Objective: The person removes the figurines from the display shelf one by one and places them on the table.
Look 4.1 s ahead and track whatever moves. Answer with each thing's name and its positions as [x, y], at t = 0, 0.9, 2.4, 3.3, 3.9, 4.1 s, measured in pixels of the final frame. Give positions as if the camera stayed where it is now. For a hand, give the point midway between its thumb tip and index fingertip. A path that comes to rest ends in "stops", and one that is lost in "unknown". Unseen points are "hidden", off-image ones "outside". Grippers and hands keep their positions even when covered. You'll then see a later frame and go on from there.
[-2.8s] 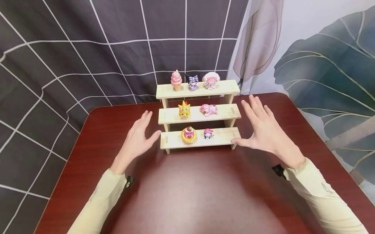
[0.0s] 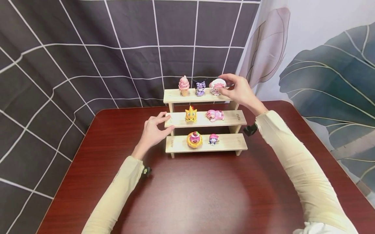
pink and white sheep figurine: [217, 86] [217, 87] [209, 109] [200, 128] [189, 143] [186, 148]
right hand: [221, 84] [220, 85] [212, 107] [203, 127] [190, 142] [188, 146]

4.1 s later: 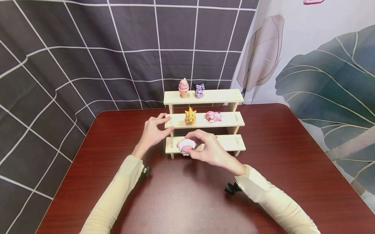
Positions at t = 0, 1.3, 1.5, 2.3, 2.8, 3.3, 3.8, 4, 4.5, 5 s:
pink and white sheep figurine: [186, 147] [168, 174] [166, 175] [160, 178] stops
right hand: [188, 146] [169, 175] [167, 177] [162, 180] [161, 181] [169, 175] [179, 160] [186, 149] [198, 128] [206, 111]

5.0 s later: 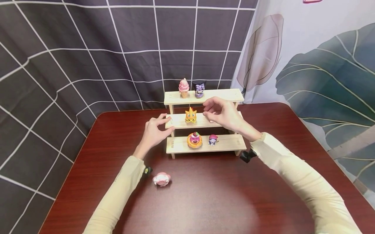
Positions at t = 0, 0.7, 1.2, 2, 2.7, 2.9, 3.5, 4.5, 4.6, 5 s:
black and purple Kuromi figurine: [200, 90] [200, 90] [200, 90] [200, 90] [200, 90] [200, 91] [200, 92] [204, 98] [204, 99] [205, 102]
right hand: [207, 110] [210, 91] [209, 87] [203, 87] [203, 88] [203, 88] [204, 89] [207, 97] [207, 97] [209, 101]

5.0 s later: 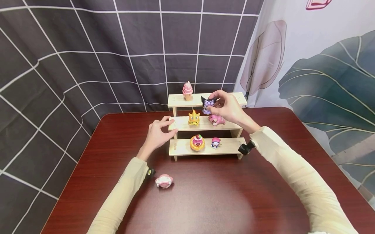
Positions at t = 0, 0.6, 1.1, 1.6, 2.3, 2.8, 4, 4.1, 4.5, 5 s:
black and purple Kuromi figurine: [208, 105] [209, 113] [208, 121] [206, 128] [202, 139] [199, 149] [191, 167] [190, 169] [188, 172] [186, 174]
right hand: [212, 104] [212, 112] [211, 120] [209, 127] [205, 140] [202, 149] [193, 168] [192, 169] [190, 173] [188, 175]

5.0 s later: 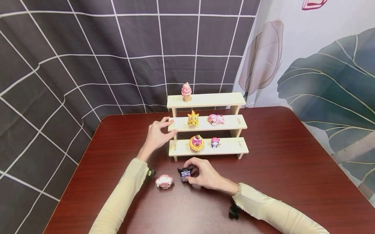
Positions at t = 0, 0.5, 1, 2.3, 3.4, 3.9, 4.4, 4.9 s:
right hand: [187, 175] [187, 177] [186, 178] [186, 178] [200, 149] [204, 118] [202, 104] [199, 96]

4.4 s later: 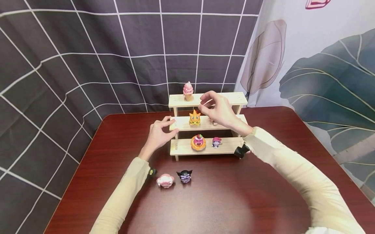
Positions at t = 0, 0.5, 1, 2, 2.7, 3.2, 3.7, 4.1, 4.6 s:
pink ice cream cone figurine: [188, 91] [188, 91] [188, 91] [188, 91] [188, 91] [192, 94] [196, 95] [199, 98] [203, 103]
right hand: [203, 103] [201, 96] [195, 87] [189, 85] [190, 87] [194, 89] [198, 90] [202, 93] [205, 98]

